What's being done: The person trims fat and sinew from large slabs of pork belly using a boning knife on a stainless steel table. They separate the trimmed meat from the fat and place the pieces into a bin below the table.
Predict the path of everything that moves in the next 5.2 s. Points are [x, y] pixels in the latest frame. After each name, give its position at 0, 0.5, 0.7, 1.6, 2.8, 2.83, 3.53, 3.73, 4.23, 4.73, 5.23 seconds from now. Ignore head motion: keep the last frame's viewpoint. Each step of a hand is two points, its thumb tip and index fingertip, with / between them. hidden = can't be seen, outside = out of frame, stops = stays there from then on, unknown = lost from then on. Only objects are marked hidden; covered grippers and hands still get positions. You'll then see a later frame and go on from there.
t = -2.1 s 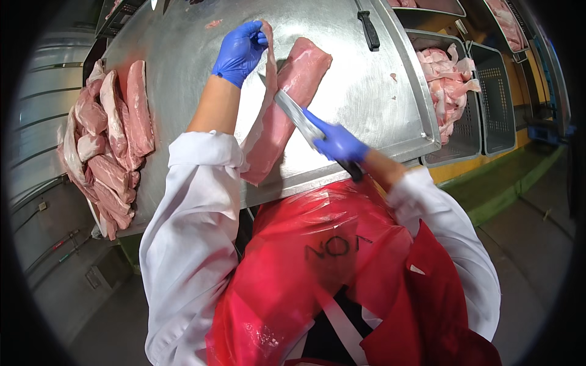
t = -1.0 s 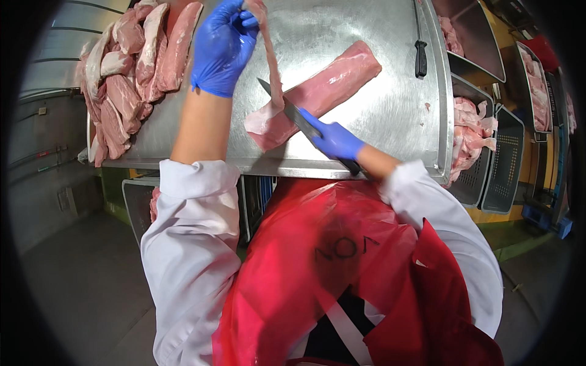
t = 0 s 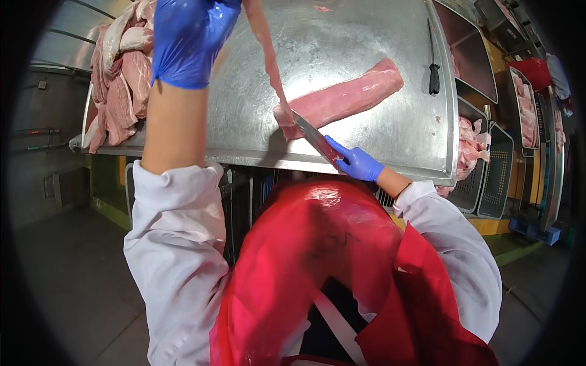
black-handled knife: [322, 147] [312, 137] [332, 124] [401, 82] [388, 99] [386, 93] [384, 102] [403, 148] [381, 88] [366, 81] [381, 126]
lean pork loin: [341, 100] [341, 100] [345, 103] [366, 119] [361, 118] [361, 117] [357, 121] [355, 123] [348, 119] [347, 122] [349, 116]
long pale fat strip: [270, 59] [430, 50] hidden hidden hidden hidden hidden hidden hidden hidden hidden
thin sinew strip: hidden hidden hidden hidden hidden hidden hidden [350, 103] [348, 96] [353, 93] [358, 89]
right hand: [337, 159]/[326, 134] [317, 143]/[306, 117] [305, 126]/[295, 104] [401, 100]/[408, 78] [391, 106]/[390, 87] [392, 106]/[390, 88] [388, 114]/[388, 91] [413, 163]/[408, 134] [383, 97]/[388, 74] [371, 96]/[368, 76] [380, 120]/[375, 94]

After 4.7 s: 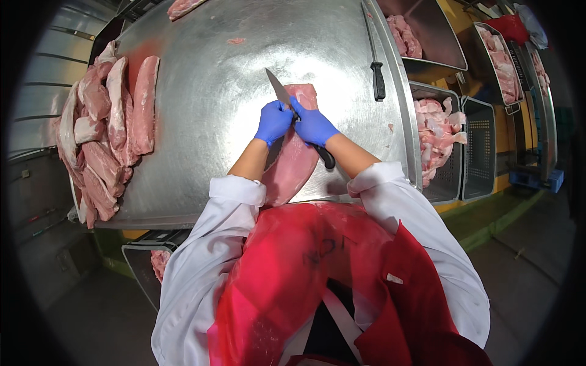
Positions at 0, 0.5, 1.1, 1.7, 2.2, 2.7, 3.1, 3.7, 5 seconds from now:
black-handled knife: [296, 113] [321, 159] [307, 171] [275, 202] [269, 209] [292, 136] [322, 177] [411, 188] [399, 170]
black-handled honing steel: [376, 65] [376, 65] [376, 65] [376, 65] [376, 65] [376, 65] [376, 65] [376, 65] [327, 123]
lean pork loin: [296, 151] [293, 147] [288, 160] [287, 151] [287, 151] [270, 167] [301, 126] [301, 126] hidden
thin sinew strip: [287, 127] [289, 126] [287, 140] [235, 210] [154, 296] hidden hidden hidden hidden
cut half of pork loin: hidden hidden hidden hidden hidden hidden [246, 138] [374, 19] hidden
left hand: [288, 108]/[287, 115] [287, 102]/[286, 106] [292, 103]/[291, 105] [223, 160]/[229, 162] [149, 356]/[146, 351] [249, 210]/[233, 194] [256, 145]/[240, 130] [331, 65]/[302, 40] [326, 142]/[317, 142]
right hand: [304, 130]/[297, 105] [318, 154]/[308, 125] [309, 173]/[296, 144] [276, 208]/[262, 184] [278, 211]/[257, 190] [301, 147]/[290, 121] [334, 189]/[323, 163] [409, 200]/[421, 175] [398, 177]/[400, 151]

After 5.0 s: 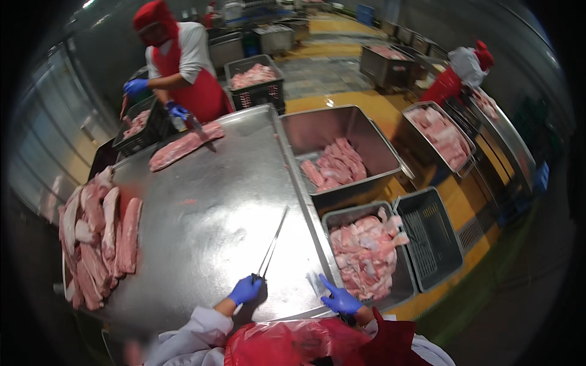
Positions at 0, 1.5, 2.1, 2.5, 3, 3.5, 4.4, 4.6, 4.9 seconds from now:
black-handled knife: [326, 294] [328, 298] [339, 294] [321, 288] [299, 290] [309, 289] [246, 257] [223, 233] [222, 234]
black-handled honing steel: [264, 265] [243, 282] [275, 228] [286, 208] stops
fat-capped pork loin: [129, 235] [129, 235] [129, 235] [129, 235] [136, 230] [158, 239] [209, 262] stops
left hand: [262, 280]/[258, 281] [231, 318]/[228, 310] [282, 248]/[279, 241] [187, 240]/[175, 234] [142, 253]/[128, 244] [165, 248]/[166, 242] [208, 243]/[200, 225] stops
right hand: [325, 300]/[325, 277] [329, 302]/[331, 301] [342, 292]/[342, 298] [325, 296]/[325, 297] [302, 299]/[302, 302] [312, 297]/[311, 299] [245, 262]/[248, 250] [223, 238]/[227, 219] [223, 241]/[225, 222]

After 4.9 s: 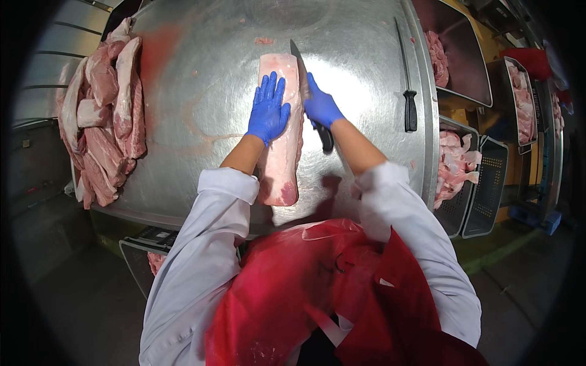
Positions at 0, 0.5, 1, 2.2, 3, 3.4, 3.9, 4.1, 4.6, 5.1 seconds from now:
black-handled knife: [307, 94] [310, 132] [298, 133] [410, 235] [360, 162] [294, 210] [298, 230] [276, 230] [364, 180] [401, 212]
fat-capped pork loin: [280, 130] [281, 129] [273, 137] [278, 132] [288, 152] [282, 169] [279, 169] [279, 169] [279, 169] [286, 133]
long lean meat strip: hidden hidden hidden hidden [290, 186] [234, 215] [162, 313] [118, 325] [178, 307] hidden
left hand: [288, 105]/[283, 78] [288, 99]/[279, 73] [275, 144]/[270, 112] [270, 131]/[272, 111] [280, 185]/[277, 170] [229, 196]/[226, 184] [135, 286]/[122, 270] [116, 347]/[102, 332] [220, 232]/[187, 225] [272, 129]/[283, 122]
right hand: [308, 105]/[312, 77] [307, 138]/[310, 107] [299, 141]/[298, 109] [403, 250]/[419, 221] [361, 174]/[364, 140] [308, 211]/[283, 194] [309, 226]/[282, 224] [294, 229]/[265, 219] [362, 188]/[358, 156] [395, 220]/[409, 192]

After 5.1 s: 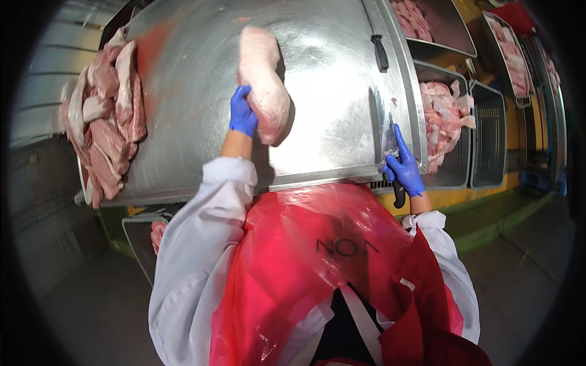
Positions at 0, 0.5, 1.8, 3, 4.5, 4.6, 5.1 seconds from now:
black-handled knife: [391, 149] [399, 144] [350, 86] [321, 136] [301, 89] [309, 125] [290, 109]
fat-capped pork loin: [263, 84] [300, 94] [290, 86] [292, 84] [291, 79] [290, 84] [282, 90]
left hand: [253, 86]/[263, 82] [338, 112]/[337, 99] [322, 80]/[318, 80] [295, 52]/[293, 54] [297, 53]/[296, 58] [283, 48]/[284, 52] [254, 35]/[256, 39]
right hand: [386, 158]/[395, 127] [395, 155]/[410, 130] [350, 98]/[361, 73] [321, 145]/[330, 117] [304, 102]/[304, 73] [309, 128]/[306, 98] [291, 116]/[289, 86]

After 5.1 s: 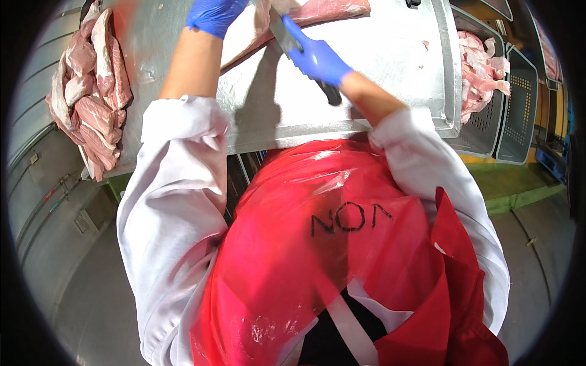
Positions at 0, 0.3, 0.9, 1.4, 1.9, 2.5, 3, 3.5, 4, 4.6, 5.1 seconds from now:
black-handled knife: [292, 46] [330, 22] outside [296, 70] [247, 63] [207, 72] [463, 105] [396, 95] [398, 85] [393, 73] [396, 79]
fat-capped pork loin: [279, 23] [284, 20] [278, 23] [262, 28] [274, 25] stops
wide sheet of pork fat: hidden hidden hidden [237, 34] [217, 23] [164, 21] [327, 41] [330, 53] [336, 66] [335, 57] [335, 55]
left hand: outside [216, 39]/[210, 27] [289, 6]/outside outside outside unknown
right hand: [294, 53]/[290, 18] [324, 26]/outside [286, 47]/[289, 36] [293, 63]/[295, 63] [241, 73]/[246, 53] [200, 72]/[201, 44] [451, 120]/[463, 92] [408, 115]/[404, 91] [415, 112]/[409, 88] [406, 98]/[402, 74] [408, 105]/[405, 81]

